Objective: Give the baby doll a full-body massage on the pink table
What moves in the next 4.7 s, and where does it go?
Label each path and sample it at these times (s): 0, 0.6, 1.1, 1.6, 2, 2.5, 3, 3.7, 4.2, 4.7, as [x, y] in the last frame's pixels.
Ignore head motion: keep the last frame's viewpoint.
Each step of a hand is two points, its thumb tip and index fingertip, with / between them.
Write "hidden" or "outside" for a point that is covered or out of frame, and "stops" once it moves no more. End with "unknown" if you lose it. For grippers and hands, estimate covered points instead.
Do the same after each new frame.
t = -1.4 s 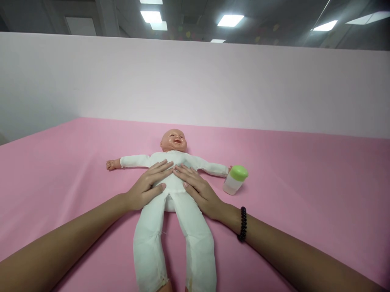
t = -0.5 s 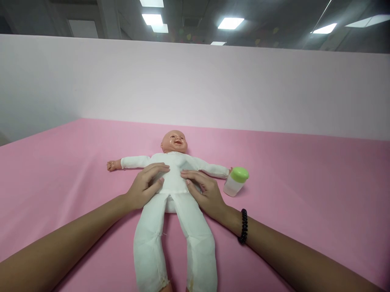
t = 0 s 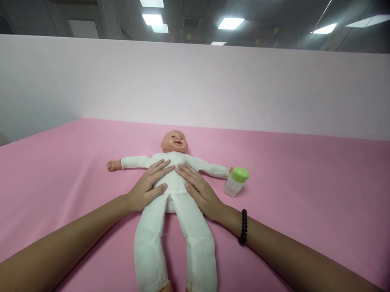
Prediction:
small bottle with green cap: [236, 182] [236, 182] [236, 182] [236, 182] [236, 182] [236, 182] [236, 182] [240, 182] [245, 183] [245, 183]
left hand: [168, 185]/[175, 166] [162, 178]/[170, 168] [168, 184]/[176, 167] [161, 174]/[163, 164] [164, 183]/[176, 172] [166, 179]/[168, 162] [160, 175]/[164, 171] [164, 178]/[170, 165] [160, 171]/[162, 159] [156, 167]/[157, 157]
right hand: [184, 184]/[175, 169] [188, 181]/[180, 175] [183, 186]/[176, 167] [187, 181]/[183, 172] [186, 184]/[177, 172] [183, 184]/[178, 166] [189, 179]/[186, 177] [211, 164]/[215, 160] [216, 164]/[216, 160] [186, 176]/[185, 161]

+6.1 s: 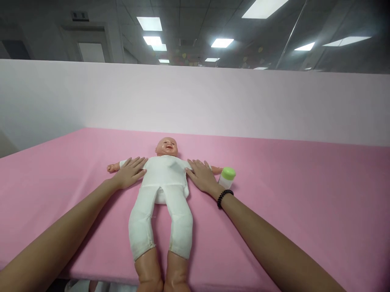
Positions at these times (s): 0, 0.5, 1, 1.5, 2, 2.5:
small bottle with green cap: [227, 179] [239, 179] stops
left hand: [145, 171]/[148, 159] [119, 168]/[119, 164] [130, 156]/[129, 156] [148, 172]/[155, 167] [128, 160]/[128, 158] [150, 174]/[156, 166]
right hand: [187, 169]/[188, 161] [209, 168]/[209, 162] [206, 162]/[206, 159] [185, 177]/[175, 169] [209, 159]/[206, 158] [182, 176]/[175, 170]

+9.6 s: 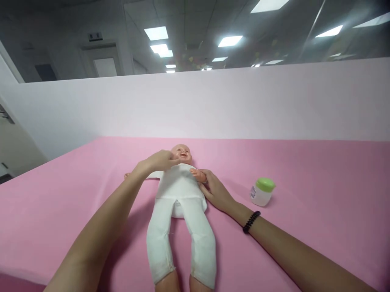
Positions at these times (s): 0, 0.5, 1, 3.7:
left hand: [183, 161]/[170, 168] [138, 179]/[138, 171] [169, 167]/[169, 158] [158, 170]/[155, 159]
right hand: [201, 182]/[196, 172] [202, 184]/[192, 172] [201, 181]/[198, 168] [204, 172]/[204, 161]

